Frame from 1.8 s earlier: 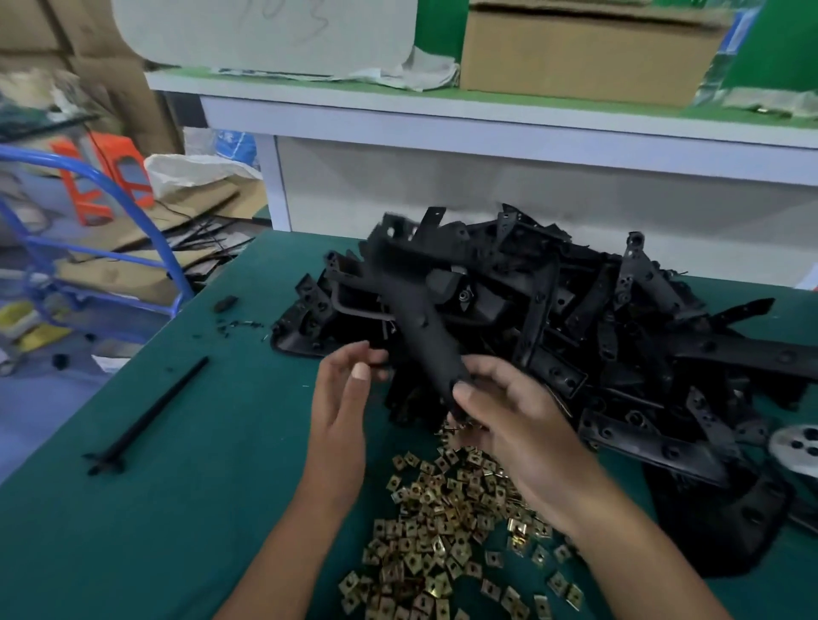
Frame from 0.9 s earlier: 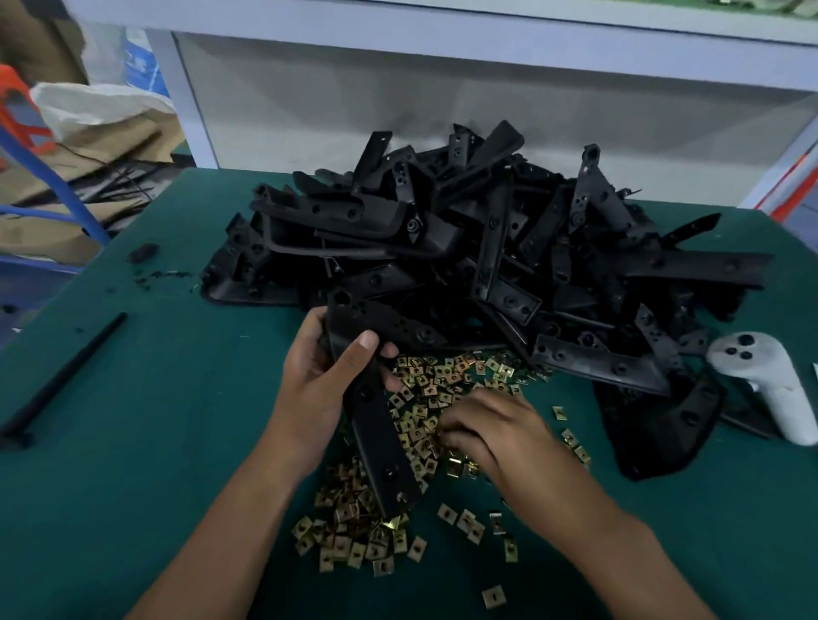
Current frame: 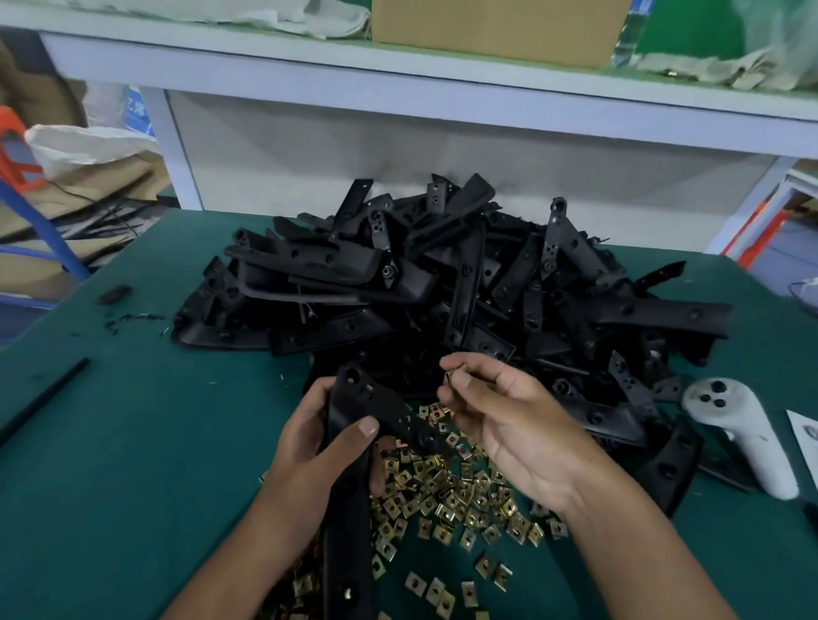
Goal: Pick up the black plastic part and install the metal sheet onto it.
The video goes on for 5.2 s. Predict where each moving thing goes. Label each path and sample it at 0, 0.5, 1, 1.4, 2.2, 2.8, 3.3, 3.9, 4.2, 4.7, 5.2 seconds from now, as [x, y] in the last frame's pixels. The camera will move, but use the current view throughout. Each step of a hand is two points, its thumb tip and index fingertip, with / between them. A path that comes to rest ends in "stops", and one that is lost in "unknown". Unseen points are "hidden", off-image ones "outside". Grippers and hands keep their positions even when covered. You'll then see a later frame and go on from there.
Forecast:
brass metal sheet clip: [449, 377] [404, 372] [380, 379] [379, 380] [372, 382] [365, 381] [337, 385] [353, 384] [352, 385] [348, 385] [350, 379]
brass metal sheet clip: hidden hidden hidden hidden hidden [441, 352] [413, 372] [406, 396] [406, 399] [397, 403] [397, 394]
left hand: [378, 420]/[370, 406] [382, 416]/[380, 404] [379, 414]/[383, 400] [377, 417]/[382, 396] [372, 407]/[379, 392] [369, 406]/[377, 386] [378, 425]/[371, 418] [385, 428]/[372, 401] [387, 427]/[376, 393] [385, 426]/[372, 387] [382, 414]/[364, 399]
right hand: [454, 379]/[436, 364] [413, 362]/[395, 355] [383, 376]/[377, 374] [387, 375]/[377, 373] [427, 396]/[381, 374] [437, 360]/[420, 352] [413, 368]/[405, 376] [409, 390]/[393, 386] [408, 391]/[410, 388] [394, 390]/[394, 389] [397, 380]/[391, 386]

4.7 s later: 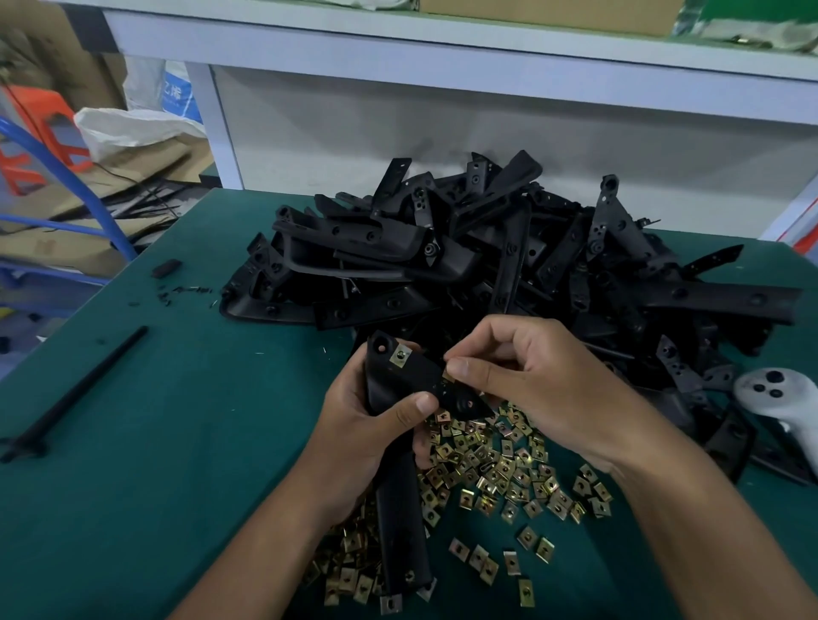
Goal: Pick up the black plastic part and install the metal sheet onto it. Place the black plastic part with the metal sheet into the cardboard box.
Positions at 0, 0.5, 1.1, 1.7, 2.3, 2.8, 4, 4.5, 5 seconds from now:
black angled plastic part: [396, 441] [403, 439] [406, 431] outside hidden hidden hidden hidden hidden
black angled plastic part: [729, 445] [729, 445] [729, 445] [729, 445] [729, 445] [678, 469] [426, 494] [450, 503] [448, 523]
brass metal sheet clip: [400, 355] [401, 350] [387, 339] outside hidden hidden hidden hidden hidden
brass metal sheet clip: [449, 375] [447, 366] [433, 354] outside hidden hidden hidden hidden hidden
brass metal sheet clip: hidden hidden hidden hidden hidden hidden [508, 399] [462, 360] [447, 404]
left hand: [437, 396]/[423, 359] [433, 385]/[412, 371] [409, 357]/[409, 350] outside outside [412, 396]/[417, 394] [449, 428]/[449, 412] [448, 432]/[412, 486] [462, 443]/[437, 477]
right hand: [446, 362]/[446, 361] [448, 352]/[441, 358] [444, 374]/[429, 344] outside outside [705, 486]/[654, 418] [505, 409]/[510, 405] [463, 354]/[456, 347] [456, 407]/[453, 370]

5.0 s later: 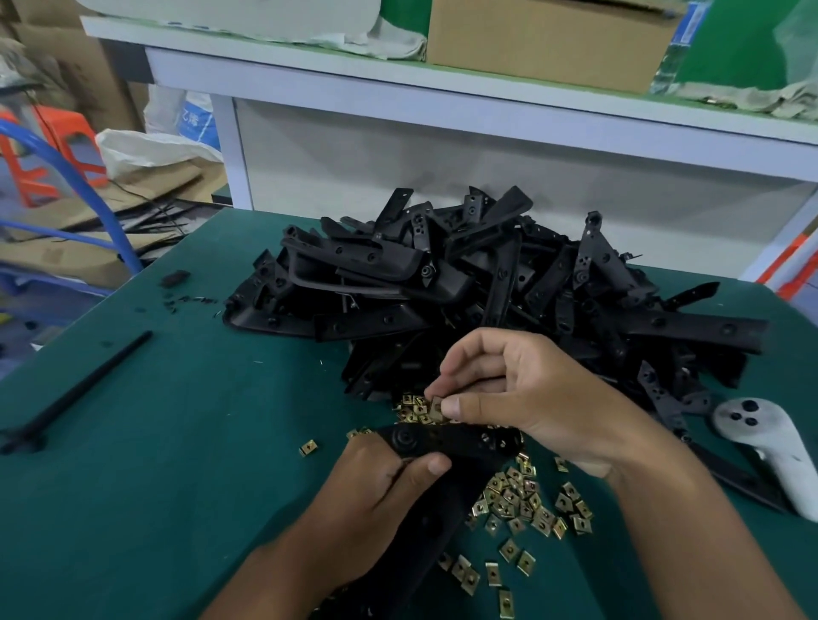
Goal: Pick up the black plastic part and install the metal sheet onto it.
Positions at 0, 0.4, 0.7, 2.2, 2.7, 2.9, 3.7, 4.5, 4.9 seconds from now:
black angled plastic part: [432, 518] [434, 520] [425, 516] [411, 491] [410, 494] [412, 496] [406, 495] outside hidden
brass metal sheet clip: [436, 409] [435, 418] [436, 425] [410, 411] [411, 414] [415, 419] [411, 411] [769, 571] outside
brass metal sheet clip: hidden hidden hidden [464, 376] [457, 393] [460, 400] [458, 416] outside hidden
left hand: [448, 445]/[423, 482] [451, 443]/[435, 480] [454, 447]/[427, 486] [436, 425]/[438, 401] [437, 426]/[431, 403] [440, 434]/[434, 407] [434, 427]/[430, 405] [781, 610]/[753, 547] unknown
right hand: [444, 411]/[442, 377] [439, 417]/[437, 382] [443, 412]/[438, 387] [469, 372]/[466, 359] [458, 382]/[455, 373] [457, 389]/[456, 379] [455, 409]/[450, 396] outside unknown

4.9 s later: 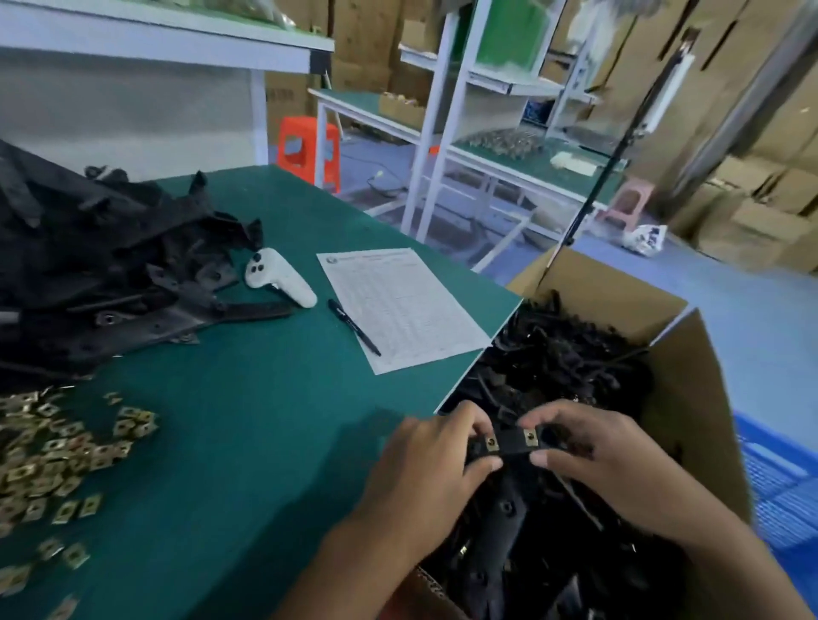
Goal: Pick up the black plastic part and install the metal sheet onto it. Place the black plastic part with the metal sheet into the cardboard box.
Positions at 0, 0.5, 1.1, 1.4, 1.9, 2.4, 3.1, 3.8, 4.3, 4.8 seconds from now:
black angled plastic part: [121, 332] [121, 332] [121, 323] [21, 368] outside outside outside outside outside outside
left hand: [499, 451]/[485, 421] [127, 504]/[118, 470] outside outside outside outside outside outside outside outside
right hand: [527, 458]/[519, 432] [363, 420]/[355, 405] [166, 338]/[141, 302] outside outside outside outside outside outside outside

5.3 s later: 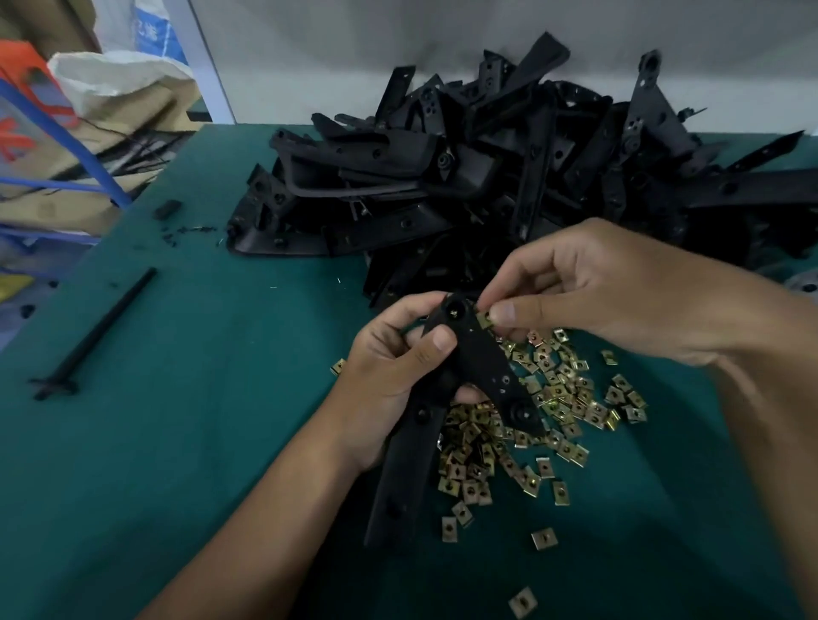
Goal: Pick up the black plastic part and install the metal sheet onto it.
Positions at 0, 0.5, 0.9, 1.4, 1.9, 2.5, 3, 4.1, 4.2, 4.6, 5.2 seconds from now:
black angled plastic part: [423, 412] [427, 419] [421, 404] [417, 388] [447, 399] [467, 403] [442, 393] [423, 392] [420, 393] [420, 398] [439, 430]
brass metal sheet clip: [484, 320] [498, 339] [472, 319] [443, 287] [463, 294] [484, 309] [447, 295] [442, 295] [442, 297] [449, 304] [496, 345]
brass metal sheet clip: hidden hidden hidden hidden hidden hidden hidden [526, 303] [525, 310] [525, 311] [505, 308]
left hand: [456, 330]/[464, 309] [474, 345]/[483, 315] [465, 333]/[456, 304] [428, 311]/[429, 287] [455, 315]/[438, 307] [474, 338]/[454, 313] [440, 307]/[429, 298] [436, 299]/[454, 299] [434, 300]/[451, 301] [439, 305]/[459, 304] [503, 354]/[509, 322]
right hand: [497, 314]/[480, 315] [495, 336]/[491, 351] [470, 309]/[464, 330] [449, 279]/[434, 294] [455, 342]/[460, 285] [472, 346]/[485, 303] [539, 292]/[505, 288] [525, 311]/[513, 307] [532, 305]/[520, 306] [530, 303]/[525, 304] [514, 304]/[516, 311]

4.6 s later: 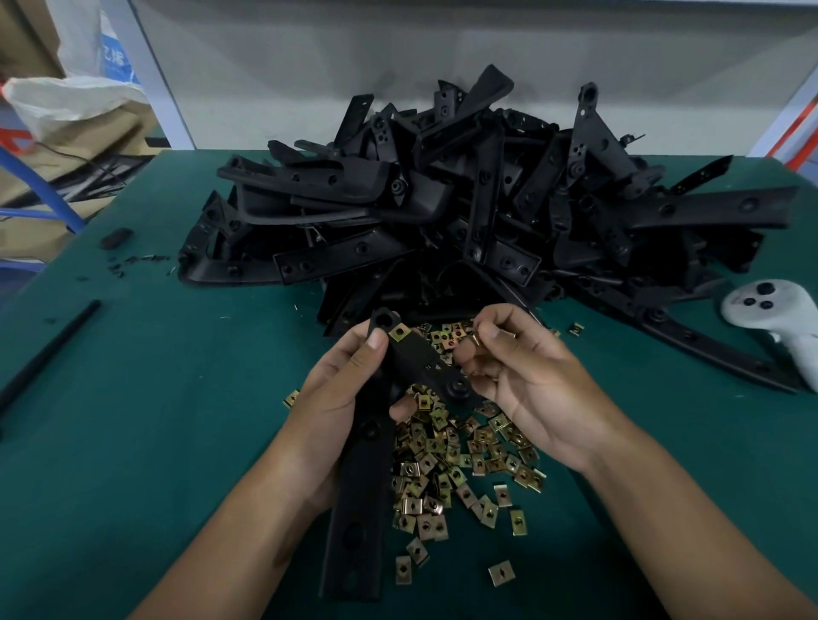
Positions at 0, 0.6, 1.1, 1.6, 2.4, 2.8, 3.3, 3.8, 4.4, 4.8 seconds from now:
black angled plastic part: [371, 432] [386, 467] [378, 456] [374, 460] [368, 453] [371, 450] [368, 455] [367, 458] [362, 455] [355, 464]
brass metal sheet clip: [399, 332] [443, 375] [424, 360] [417, 363] [402, 359] [402, 355] [398, 356] [399, 359] [388, 357] [398, 370]
brass metal sheet clip: [476, 337] [454, 336] [449, 349] [432, 370] [434, 359] [433, 363] [433, 362] [437, 363] [436, 362] [426, 372]
left hand: [386, 335]/[411, 332] [445, 386]/[460, 349] [432, 373]/[444, 354] [437, 386]/[434, 370] [424, 377]/[412, 358] [436, 383]/[408, 347] [431, 375]/[402, 350] [432, 375]/[412, 363] [426, 378]/[398, 358] [438, 384]/[418, 377]
right hand: [480, 330]/[475, 330] [463, 332]/[466, 338] [456, 341]/[455, 344] [443, 363]/[435, 353] [451, 358]/[452, 334] [449, 357]/[444, 342] [449, 349]/[450, 345] [453, 347]/[455, 347] [438, 357]/[422, 345] [427, 351]/[447, 387]

